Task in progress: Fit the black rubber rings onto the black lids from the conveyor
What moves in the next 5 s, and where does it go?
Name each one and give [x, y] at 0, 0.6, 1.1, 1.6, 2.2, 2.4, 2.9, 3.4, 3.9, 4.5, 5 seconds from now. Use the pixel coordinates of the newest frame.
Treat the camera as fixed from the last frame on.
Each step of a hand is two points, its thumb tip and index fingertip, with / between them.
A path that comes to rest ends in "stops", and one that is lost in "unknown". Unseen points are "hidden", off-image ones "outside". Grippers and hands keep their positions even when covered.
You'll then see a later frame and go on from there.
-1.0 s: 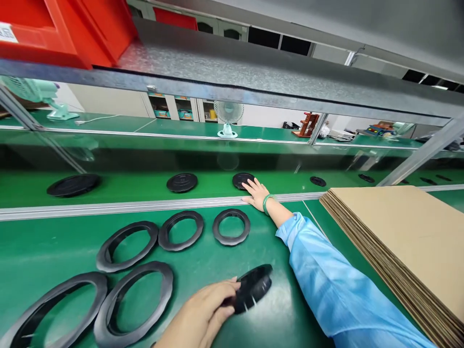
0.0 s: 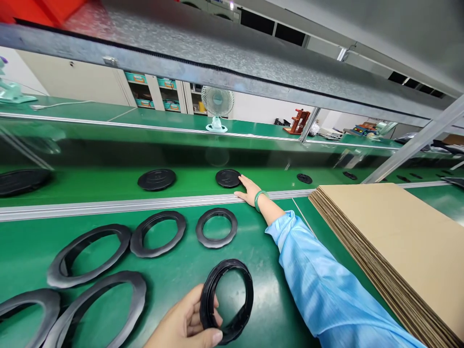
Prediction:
black rubber ring: [227, 302] [221, 296] [221, 296] [223, 296] [220, 290] [219, 277] [210, 273] [211, 273] stops
small black round lid: [304, 179] [304, 179] [304, 179] [294, 178] [283, 183] [257, 194] [217, 268] [214, 274] [208, 276] [211, 275] [214, 275]
left hand: [221, 338]/[217, 309] [219, 334]/[215, 313] [220, 334]/[217, 314] [215, 335]/[217, 314] [219, 321]/[211, 301] [215, 302]/[210, 277] [216, 300]/[203, 270] [216, 300]/[204, 272] [216, 303]/[204, 278] stops
right hand: [235, 193]/[239, 177] [235, 194]/[238, 178] [283, 179]/[290, 172] [291, 179]/[297, 175] [286, 179]/[288, 180] [259, 186]/[260, 187] [219, 270]/[213, 267] [221, 277]/[213, 277] [216, 280]/[211, 279] [214, 281]/[213, 278] [217, 278]/[206, 265]

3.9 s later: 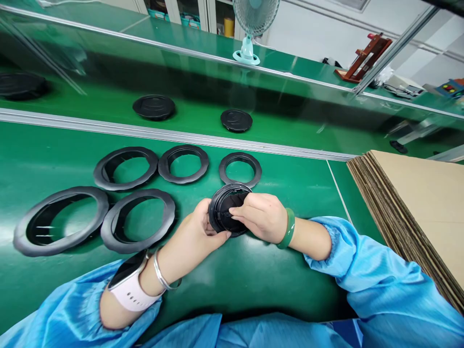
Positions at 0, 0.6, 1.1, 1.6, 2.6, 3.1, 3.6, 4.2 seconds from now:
black rubber ring: [231, 210] [233, 210] [236, 210] [240, 207] [236, 224] [309, 109] [291, 110] [291, 110]
small black round lid: [233, 210] [235, 209] [237, 210] [239, 207] [236, 224] [307, 109] [291, 110] [291, 110]
black rubber ring: [240, 171] [240, 171] [240, 171] [240, 171] [240, 171] [240, 171] [239, 193] [248, 213]
left hand: [234, 232]/[223, 211] [234, 232]/[223, 211] [234, 232]/[224, 211] [233, 228]/[223, 207] [230, 222]/[226, 210] [234, 222]/[233, 208] [236, 216]/[249, 201] [236, 200]/[239, 210]
right hand: [237, 215]/[232, 213] [234, 215]/[232, 213] [236, 214]/[227, 201] [243, 201]/[237, 185] [229, 231]/[232, 206] [279, 132]/[282, 124] [260, 154]/[264, 137] [260, 155]/[262, 141]

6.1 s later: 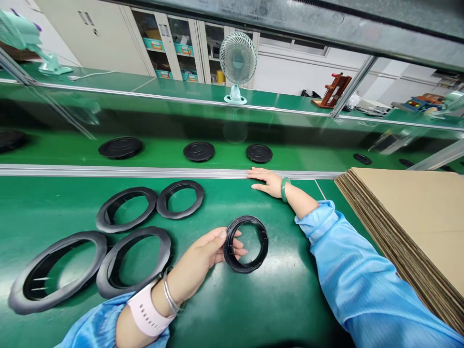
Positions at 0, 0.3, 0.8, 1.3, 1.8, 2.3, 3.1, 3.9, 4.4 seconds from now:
left hand: [229, 230]/[240, 235] [230, 233]/[239, 237] [235, 235]/[239, 241] [235, 237]/[238, 244] [235, 238]/[238, 245] [237, 239]/[239, 247] stops

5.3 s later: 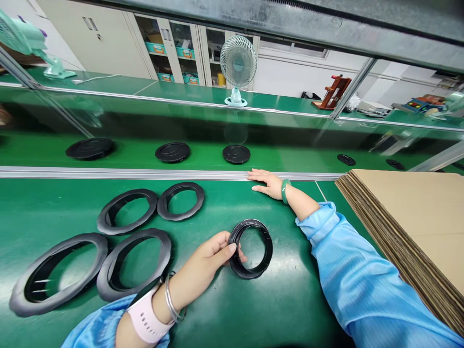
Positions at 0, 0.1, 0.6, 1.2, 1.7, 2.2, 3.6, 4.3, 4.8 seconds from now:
left hand: [238, 243]/[241, 251] [239, 243]/[241, 251] [239, 242]/[241, 251] [239, 243]/[241, 251] [239, 243]/[241, 251] [238, 249]/[237, 251] [237, 253]/[236, 252] stops

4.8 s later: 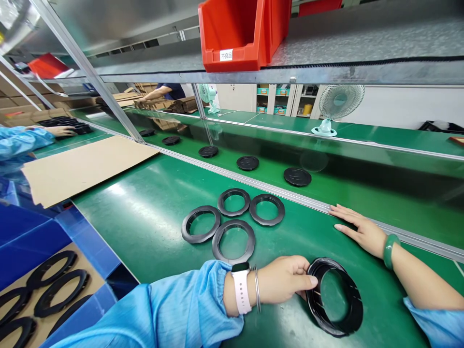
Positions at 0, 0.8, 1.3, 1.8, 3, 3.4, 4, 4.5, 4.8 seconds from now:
black rubber ring: [334, 297] [334, 295] [335, 290] [336, 290] [332, 288] [310, 243] [305, 245] stops
small black round lid: outside outside outside outside [407, 203] [377, 212] [347, 249] [347, 253] [347, 253]
left hand: [327, 285]/[314, 283] [329, 282]/[316, 284] [328, 274]/[317, 279] [328, 275]/[318, 280] [325, 276]/[317, 285] [310, 266]/[302, 252] [312, 272]/[298, 241] [314, 273]/[299, 245] [311, 273]/[297, 245]
right hand: [337, 225]/[328, 212] [335, 223]/[327, 212] [381, 210]/[386, 200] [446, 218]/[461, 215] [401, 198]/[406, 203] [355, 211]/[357, 214] [313, 250]/[311, 252] [307, 250]/[311, 250] [309, 252]/[310, 249]

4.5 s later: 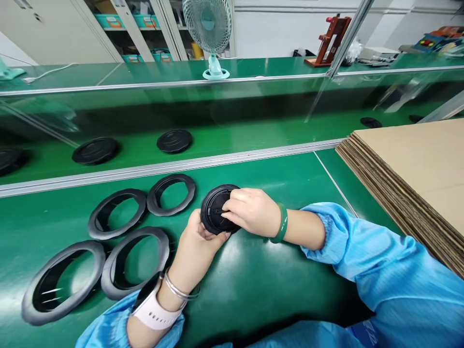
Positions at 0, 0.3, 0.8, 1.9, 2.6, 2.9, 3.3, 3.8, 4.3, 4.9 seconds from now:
left hand: [233, 229]/[216, 213] [232, 230]/[215, 213] [232, 231]/[214, 214] [233, 230]/[215, 212] [232, 228]/[212, 211] [233, 230]/[211, 206] [219, 219]/[213, 209] [220, 218]/[213, 210] [217, 216]/[212, 209] [220, 219]/[212, 211]
right hand: [220, 215]/[226, 211] [225, 213]/[226, 210] [226, 213]/[217, 203] [223, 212]/[216, 202] [224, 202]/[217, 192] [228, 195]/[225, 192] [224, 202]/[230, 196] [223, 202]/[229, 195] [229, 205]/[220, 195] [225, 206]/[227, 197]

